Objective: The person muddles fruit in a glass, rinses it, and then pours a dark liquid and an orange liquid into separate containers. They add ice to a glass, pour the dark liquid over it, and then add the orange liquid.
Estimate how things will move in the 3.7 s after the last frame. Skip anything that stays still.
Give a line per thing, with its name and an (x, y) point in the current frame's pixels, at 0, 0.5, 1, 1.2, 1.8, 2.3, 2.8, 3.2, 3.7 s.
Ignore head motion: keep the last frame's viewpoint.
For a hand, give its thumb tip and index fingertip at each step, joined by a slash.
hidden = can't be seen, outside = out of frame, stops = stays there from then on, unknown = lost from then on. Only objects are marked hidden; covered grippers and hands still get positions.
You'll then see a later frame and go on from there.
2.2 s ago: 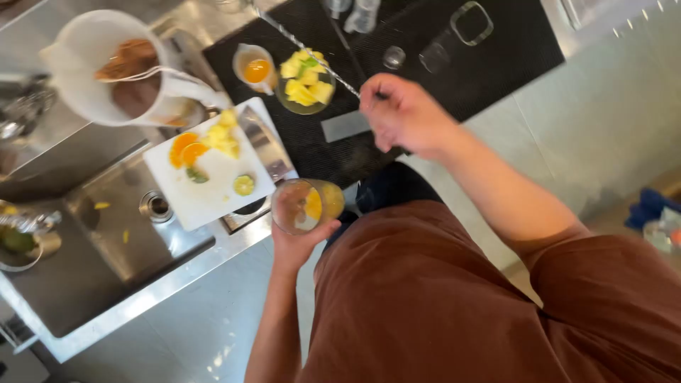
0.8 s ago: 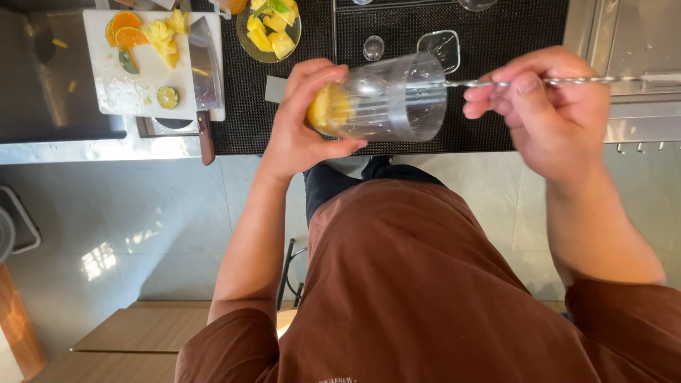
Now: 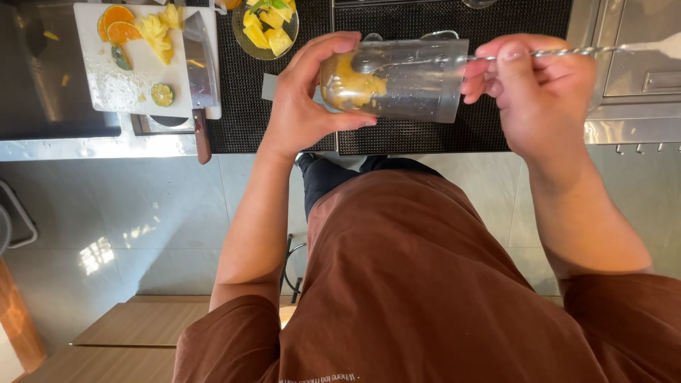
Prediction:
clear plastic shaker cup: (392, 81) (393, 56) (392, 48) (390, 47) (391, 44) (400, 45) stops
long twisted metal bar spoon: (516, 56) (523, 37) (522, 41) (525, 40) (536, 45) (493, 32) (529, 38) hidden hidden
left hand: (378, 122)/(352, 46) (378, 100)/(358, 20) (376, 88)/(356, 13) (374, 87)/(353, 11) (374, 84)/(347, 21) (383, 82)/(357, 19) (382, 83)/(358, 17) (380, 78)/(360, 18) (386, 77)/(346, 39)
right hand: (504, 44)/(480, 56) (509, 26)/(489, 41) (543, 27)/(518, 40) (561, 29)/(541, 43) (556, 30)/(532, 43) (534, 26)/(525, 36) (545, 24)/(529, 38) (571, 35)/(561, 48) (485, 31)/(469, 37)

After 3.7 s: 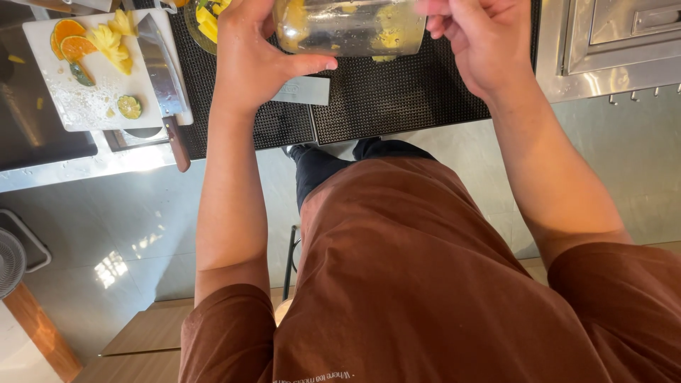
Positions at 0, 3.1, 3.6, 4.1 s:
long twisted metal bar spoon: hidden (494, 20) (526, 13) (514, 15)
right hand: outside/(424, 3) (521, 3)/(499, 19) outside/(524, 9) (509, 6)/(494, 20)

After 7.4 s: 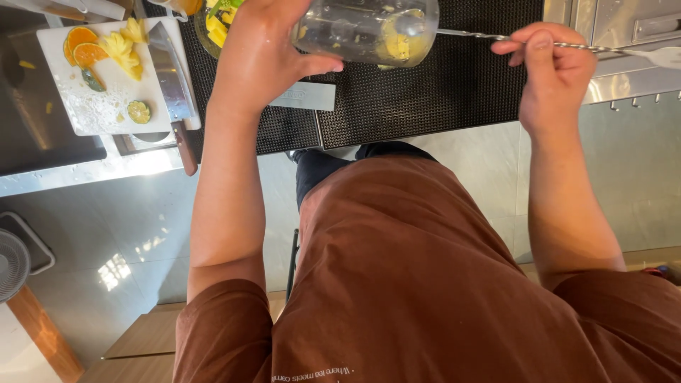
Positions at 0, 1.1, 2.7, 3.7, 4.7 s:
clear plastic shaker cup: hidden (187, 106) outside outside outside
long twisted metal bar spoon: (537, 43) (431, 46) hidden (98, 131) (95, 125)
right hand: (537, 30)/(514, 38) (477, 38)/(445, 40) unknown

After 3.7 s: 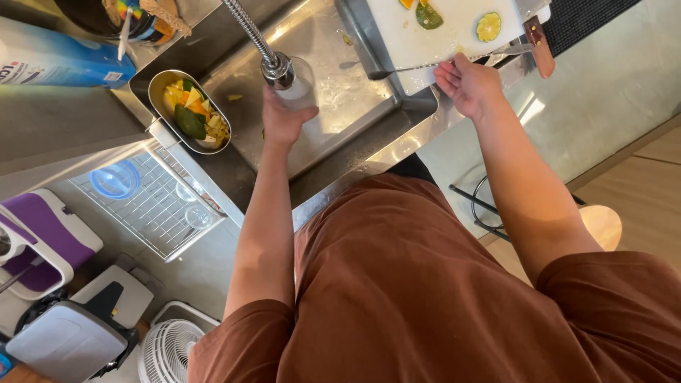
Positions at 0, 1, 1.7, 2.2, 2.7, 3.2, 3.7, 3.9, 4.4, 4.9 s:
clear plastic shaker cup: (293, 83) (297, 108) (300, 96) (309, 89) (304, 139) (288, 183) (308, 163) (533, 134) outside outside
left hand: (315, 107)/(282, 76) (310, 136)/(283, 95) (280, 113)/(271, 89) unknown
right hand: (456, 53)/(448, 63) (310, 103)/(306, 88) (317, 113)/(324, 117) (313, 107)/(318, 109) (318, 104)/(319, 113) (295, 140)/(297, 155) (478, 153)/(460, 138) (580, 168)/(590, 95) outside outside

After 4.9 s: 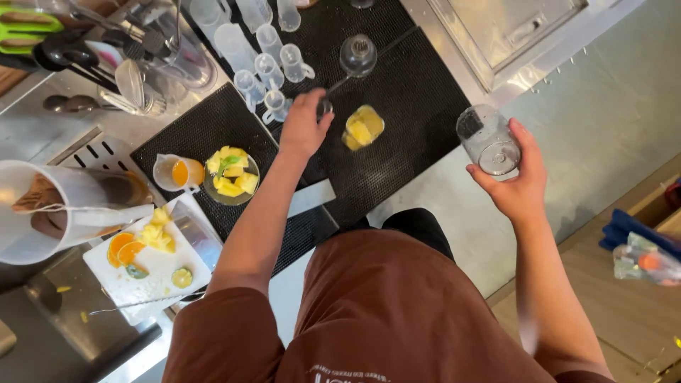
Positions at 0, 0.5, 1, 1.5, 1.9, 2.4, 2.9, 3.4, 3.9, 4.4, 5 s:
clear plastic shaker cup: (488, 139) (446, 16) (385, 8) (367, 30) (354, 45) stops
clear domed shaker lid: (359, 54) (368, 63) outside (358, 8) (360, 24) stops
small clear shaker cap: (323, 109) (330, 61) outside (352, 3) (363, 8) stops
small measuring jug of orange juice: (179, 172) (179, 172) (179, 172) (179, 172) (179, 172) (179, 172) (179, 172) (193, 178) (288, 181) (438, 122) (473, 122)
left hand: (330, 113)/(326, 94) (363, 66)/(377, 45) (360, 1)/outside outside (449, 112)/(397, 169) (352, 294)/(325, 319) (180, 215)/(159, 184) (192, 194)/(167, 163) (316, 189)/(217, 170) (436, 175)/(350, 146) (362, 214)/(334, 198)
right hand: (469, 168)/(513, 125) (443, 44)/outside (390, 28)/outside (410, 60)/(409, 24) (463, 120)/(456, 89) (427, 187)/(420, 159) (436, 197)/(430, 173) (441, 206)/(440, 185) (392, 218)/(370, 173) (437, 154)/(439, 96) (464, 147)/(488, 79)

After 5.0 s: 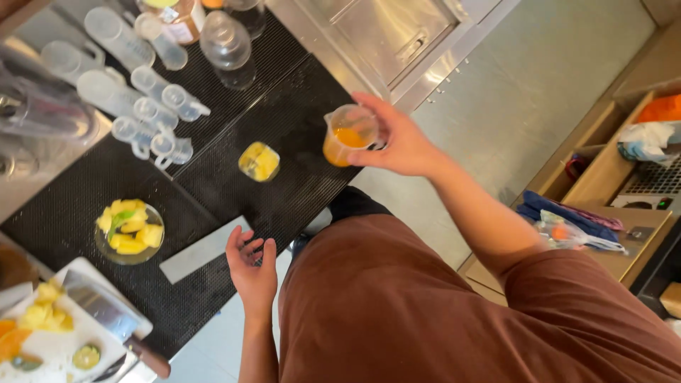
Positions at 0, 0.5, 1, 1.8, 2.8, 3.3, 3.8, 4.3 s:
small measuring jug of orange juice: (350, 136) (323, 118) (316, 85) (319, 119) (318, 125) stops
small translucent measuring cup: (170, 149) (170, 149) (170, 149) (170, 149) (170, 149) (170, 149) (180, 143) (222, 146)
left hand: (269, 242)/(236, 230) (258, 230)/(234, 222) (347, 260)/(341, 261) (383, 260)/(354, 257) (372, 259)/(343, 267) (234, 210)/(214, 216) (192, 148)/(162, 131) (252, 160)/(230, 148)
right hand: (343, 162)/(353, 93) (324, 141)/(320, 87) (322, 107)/(315, 53) (322, 141)/(313, 94) (319, 143)/(314, 105) (338, 144)/(336, 97) (433, 196)/(438, 190) (475, 186)/(473, 183)

